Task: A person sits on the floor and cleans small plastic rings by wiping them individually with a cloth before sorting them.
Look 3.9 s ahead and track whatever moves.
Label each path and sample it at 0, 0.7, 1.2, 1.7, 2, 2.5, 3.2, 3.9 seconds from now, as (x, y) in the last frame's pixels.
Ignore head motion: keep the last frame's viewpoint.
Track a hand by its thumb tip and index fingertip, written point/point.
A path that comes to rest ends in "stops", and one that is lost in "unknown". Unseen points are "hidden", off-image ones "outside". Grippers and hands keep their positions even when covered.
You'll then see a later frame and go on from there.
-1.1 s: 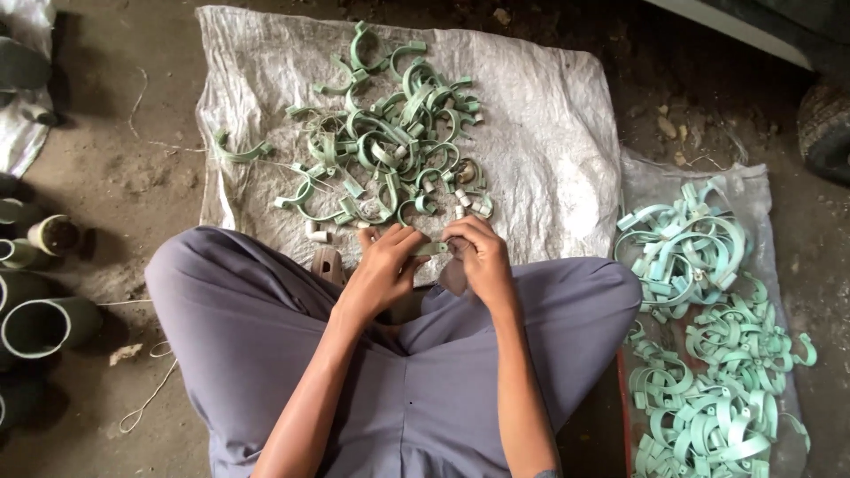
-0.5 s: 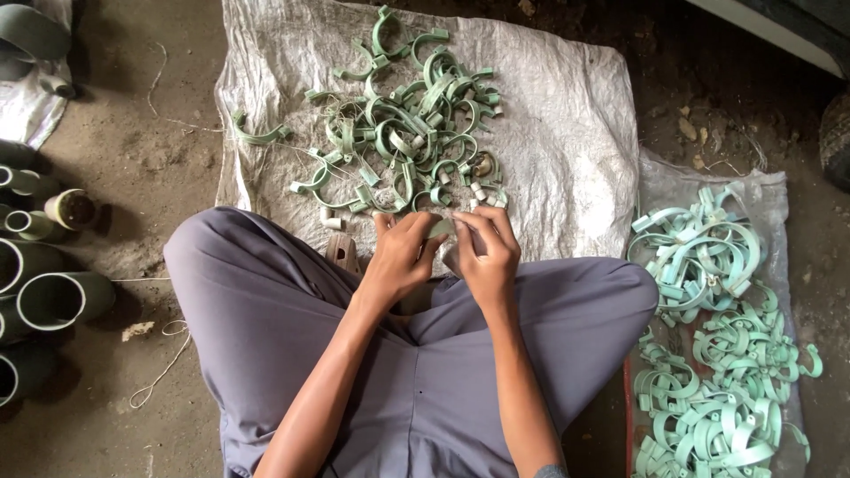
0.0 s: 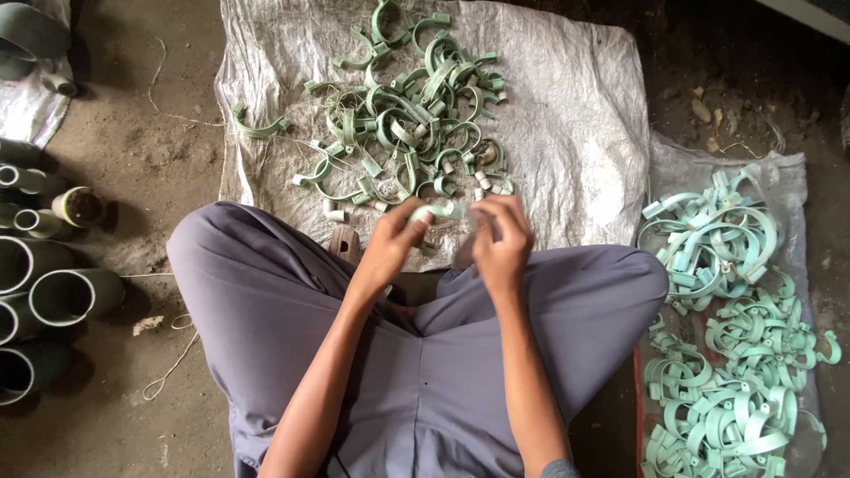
green plastic ring clamp: (436, 212) (405, 218) (415, 196) (410, 192) (411, 211) (433, 226) (453, 229) (435, 234)
pinkish-brown wiping cloth: (474, 236) (449, 251) (422, 275) (427, 240) (483, 212) (470, 224) (468, 215) (459, 238)
left hand: (427, 212)/(439, 218) (384, 195)/(402, 194) (391, 198)/(411, 187) (390, 197)/(401, 185) (386, 191)/(406, 189) (420, 204)/(416, 199) (454, 242)/(451, 226) (440, 242)/(429, 237)
right hand: (476, 207)/(474, 209) (449, 222)/(446, 209) (433, 275)/(405, 268) (429, 236)/(423, 227) (499, 203)/(496, 203) (482, 209)/(479, 205) (479, 217)/(474, 209) (444, 243)/(452, 233)

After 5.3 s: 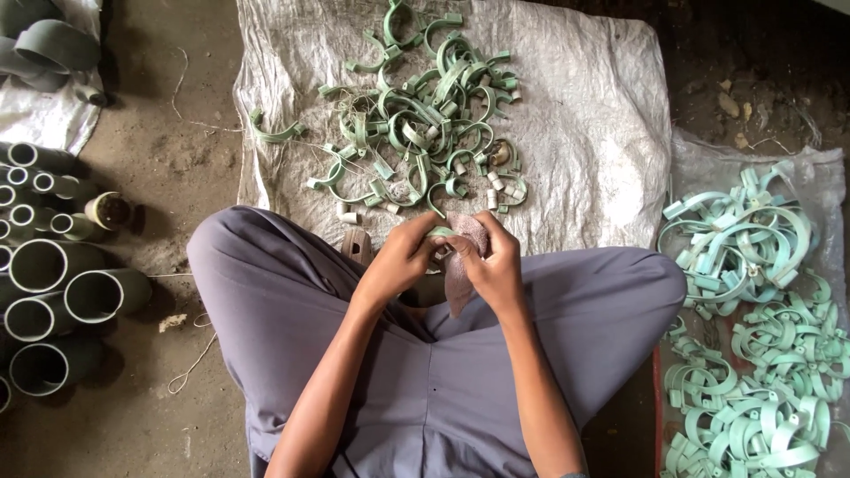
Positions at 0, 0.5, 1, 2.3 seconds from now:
green plastic ring clamp: (442, 234) (441, 231) (440, 248) (432, 249)
pinkish-brown wiping cloth: (462, 258) (460, 247) (460, 257) (505, 217)
left hand: (447, 237)/(451, 235) (438, 230)/(440, 231) (445, 243)/(448, 233) (434, 218)/(454, 223)
right hand: (448, 233)/(463, 233) (459, 241)/(466, 230) (453, 249)/(461, 242) (526, 211)/(519, 200)

